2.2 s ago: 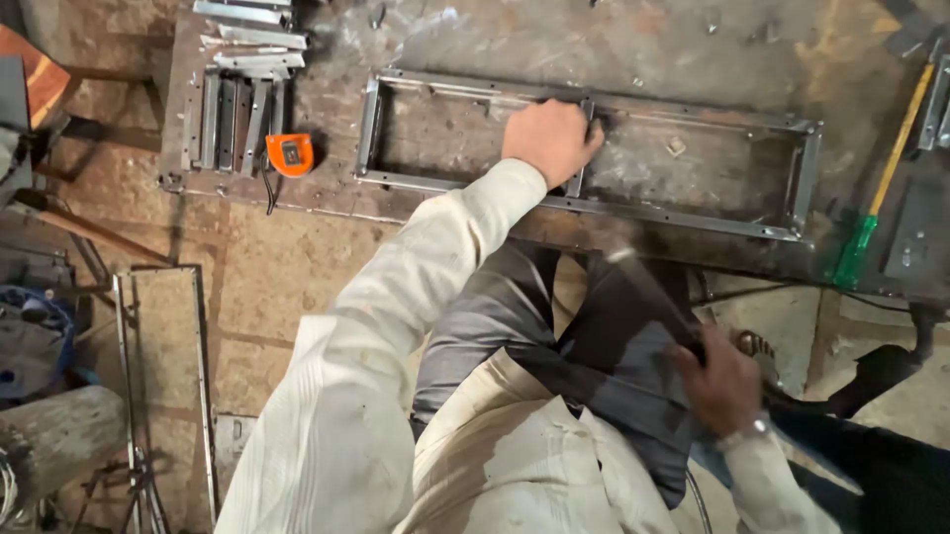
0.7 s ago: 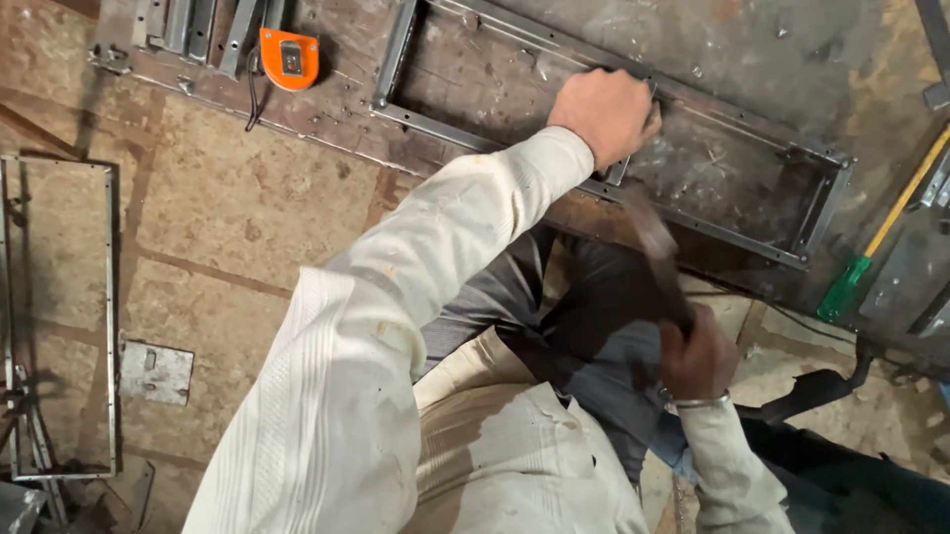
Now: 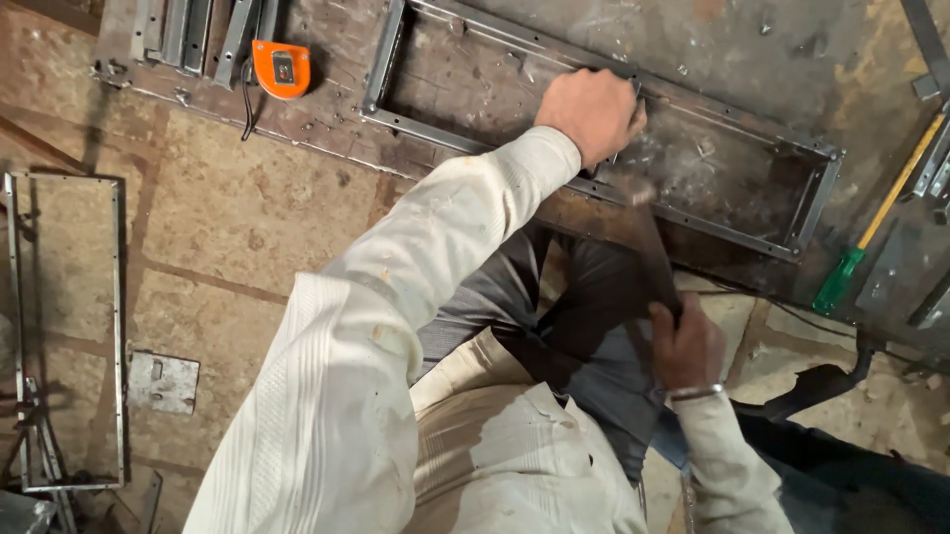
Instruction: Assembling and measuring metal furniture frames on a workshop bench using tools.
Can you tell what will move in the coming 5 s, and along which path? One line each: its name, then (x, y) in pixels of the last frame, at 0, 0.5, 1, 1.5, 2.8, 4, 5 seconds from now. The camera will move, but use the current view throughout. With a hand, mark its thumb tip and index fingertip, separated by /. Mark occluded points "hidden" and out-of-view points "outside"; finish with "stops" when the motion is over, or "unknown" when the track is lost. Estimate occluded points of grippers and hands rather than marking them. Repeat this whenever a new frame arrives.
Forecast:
hammer with dark flat metal handle: (655, 255) (675, 263) (652, 274) (644, 248) (673, 281) (651, 294) (654, 289)
right hand: (656, 302)/(671, 307) (666, 320)/(677, 324) (653, 328)/(664, 319) (648, 302)/(665, 301) (667, 336)/(678, 315) (644, 344)/(660, 351) (649, 338)/(661, 341)

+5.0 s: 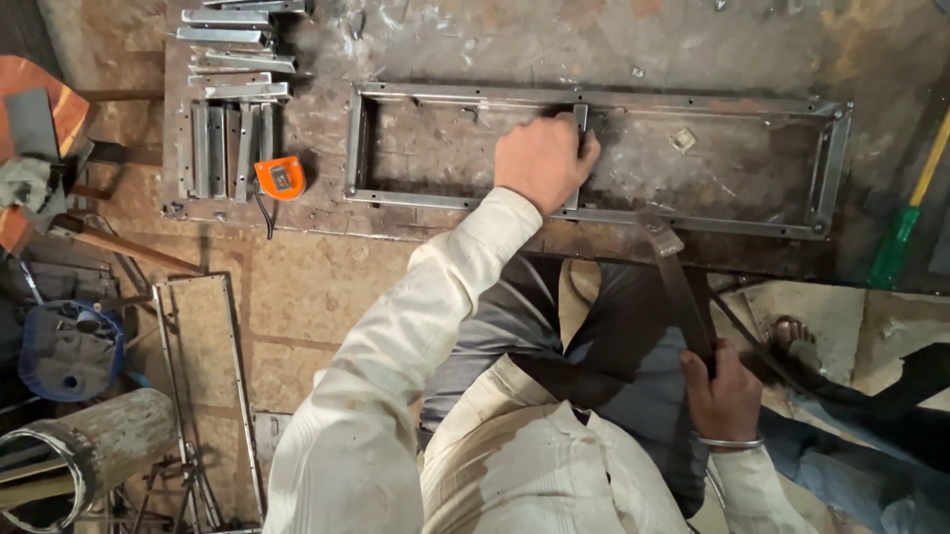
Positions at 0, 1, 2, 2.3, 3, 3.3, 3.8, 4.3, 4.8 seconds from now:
hammer with dark flat metal handle: (681, 297) (646, 277) (704, 335) (686, 284) (656, 288) (663, 287) (667, 298) (698, 307) (692, 310)
left hand: (594, 134)/(566, 144) (586, 127)/(564, 140) (582, 128)/(564, 137) (582, 129)/(565, 141) (580, 128)/(561, 140) (579, 124)/(562, 135) (575, 126)/(556, 141) (578, 116)/(552, 133) (586, 138)/(553, 150)
right hand: (683, 351)/(704, 349) (661, 331)/(678, 323) (681, 344)/(681, 330) (682, 329)/(693, 325) (657, 337)/(670, 330) (674, 343)/(688, 331) (667, 345)/(684, 343) (694, 361)/(712, 364) (691, 360)/(705, 356)

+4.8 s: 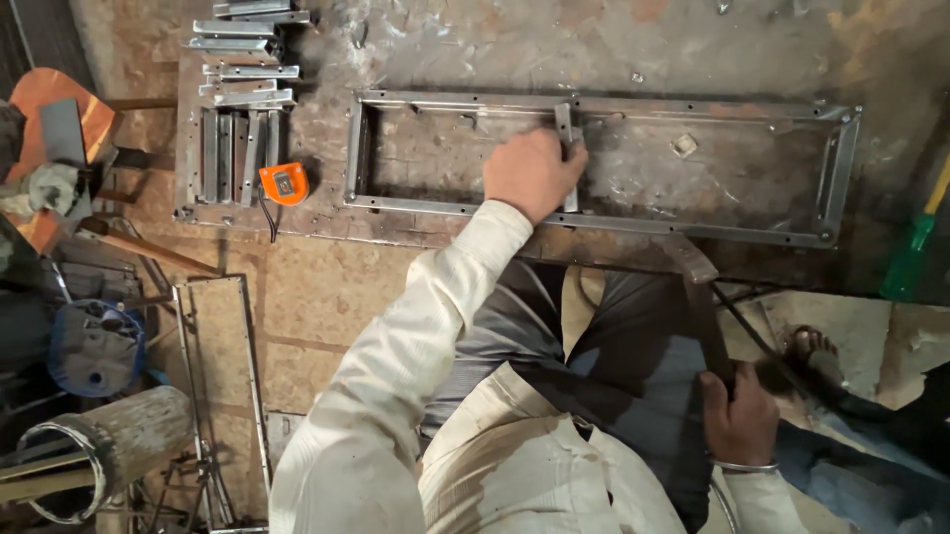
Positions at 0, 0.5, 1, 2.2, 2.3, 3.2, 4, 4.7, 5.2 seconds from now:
hammer with dark flat metal handle: (707, 319) (702, 317) (698, 318) (680, 314) (679, 313) (678, 312) (634, 269) (633, 266) (753, 296)
left hand: (585, 148)/(553, 161) (581, 141)/(551, 161) (582, 136)/(551, 155) (578, 137)/(551, 145) (577, 131)/(550, 143) (586, 135)/(559, 148) (578, 123)/(554, 136) (573, 119)/(554, 135) (561, 152)/(538, 164)
right hand: (706, 371)/(722, 366) (701, 370)/(721, 362) (699, 366)/(717, 359) (685, 367)/(706, 365) (685, 366)/(706, 363) (687, 365)/(709, 361) (655, 314)/(676, 306) (650, 307)/(678, 298) (743, 364)/(752, 369)

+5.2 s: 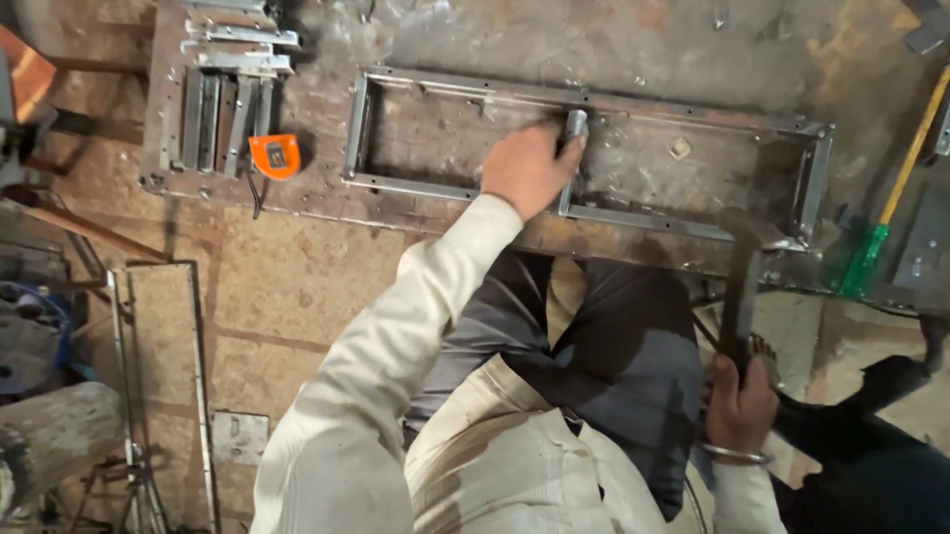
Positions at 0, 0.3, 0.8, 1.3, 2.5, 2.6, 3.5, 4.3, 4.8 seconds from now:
hammer with dark flat metal handle: (739, 297) (770, 271) (917, 170) outside outside stops
short steel angle crosspiece: (572, 156) (547, 158) (532, 174) (553, 239) (591, 191) (580, 172) (610, 137) (609, 130) (610, 128)
left hand: (579, 140)/(552, 151) (548, 138)/(536, 146) (529, 163)/(533, 175) (548, 235)/(553, 238) (594, 200)/(581, 186) (587, 188)/(573, 180) (548, 177)/(540, 164) (568, 156)/(567, 149) (572, 155)/(564, 154)
right hand: (724, 359)/(727, 366) (745, 335)/(755, 348) (893, 255)/(937, 263) (909, 199)/(940, 190) (657, 102)/(681, 79) (664, 103)/(689, 71) (611, 139)/(614, 141) (610, 131)/(610, 135) (611, 129)/(613, 133)

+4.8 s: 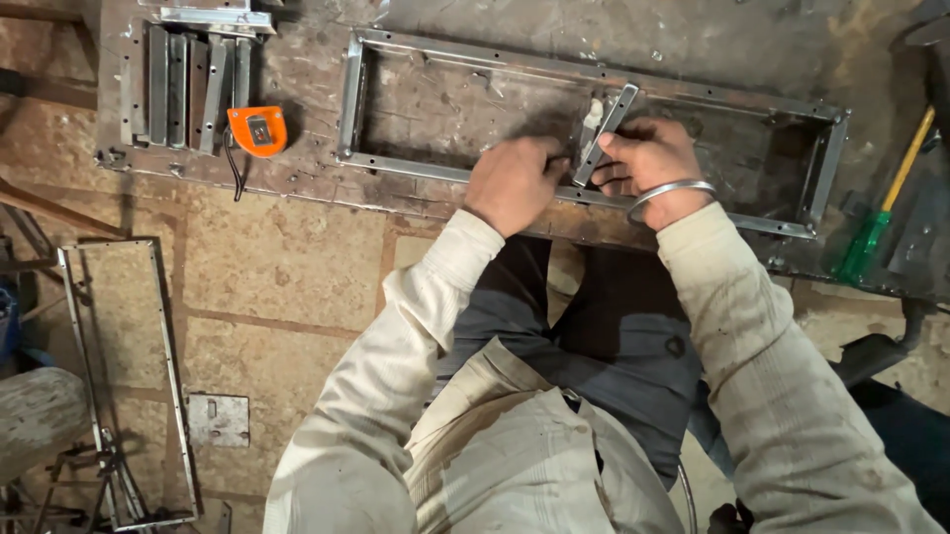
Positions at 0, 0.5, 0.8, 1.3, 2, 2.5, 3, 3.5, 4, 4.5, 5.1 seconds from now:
hammer with dark flat metal handle: (941, 111) (941, 111) (941, 111) (941, 111) (941, 111) (941, 111) (774, 194) (656, 253) (657, 265) (697, 276) (680, 264)
short steel angle crosspiece: (604, 135) (599, 133) (600, 133) (606, 132) (608, 135) (574, 137) (617, 137) (610, 134) (610, 138) (598, 147) (599, 146)
left hand: (567, 164)/(558, 162) (582, 181)/(555, 180) (585, 181)/(560, 180) (587, 159)/(567, 144) (597, 150)/(592, 141) (568, 149)/(557, 132) (618, 126)/(614, 115) (624, 129)/(613, 112) (614, 128)/(608, 117) (598, 170)/(565, 162) (585, 184)/(555, 195)
right hand: (605, 136)/(606, 140) (600, 137)/(601, 140) (600, 140)/(600, 145) (606, 136)/(606, 136) (610, 132)/(607, 134) (740, 151)/(764, 140) unknown

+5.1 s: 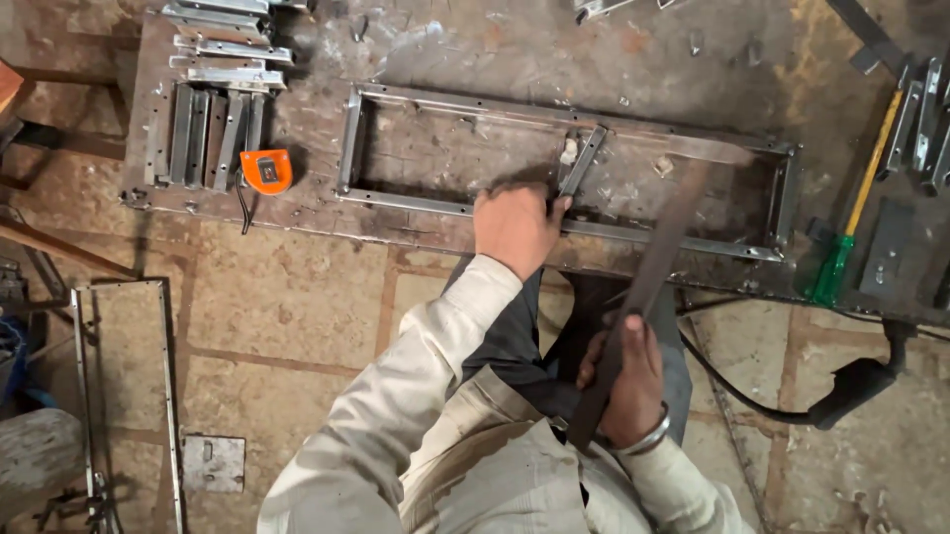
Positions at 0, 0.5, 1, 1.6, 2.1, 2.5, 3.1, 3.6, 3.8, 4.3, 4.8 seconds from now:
hammer with dark flat metal handle: (653, 270) (624, 273) (649, 281) (626, 272) (617, 268) (620, 270) (610, 271) (654, 271) (604, 264) (619, 270) (685, 267)
left hand: (567, 200)/(540, 211) (566, 199)/(539, 210) (567, 197)/(540, 210) (556, 223)/(545, 212) (561, 221)/(538, 215) (563, 229)/(539, 211) (556, 227)/(541, 213) stops
right hand: (631, 317)/(603, 319) (621, 310)/(590, 319) (626, 314)/(593, 323) (626, 307)/(597, 320) (618, 309)/(590, 322) (622, 307)/(594, 321) (621, 313)/(589, 324) (638, 309)/(605, 318) (616, 306)/(589, 321) (628, 299)/(599, 318) (649, 310)/(614, 327)

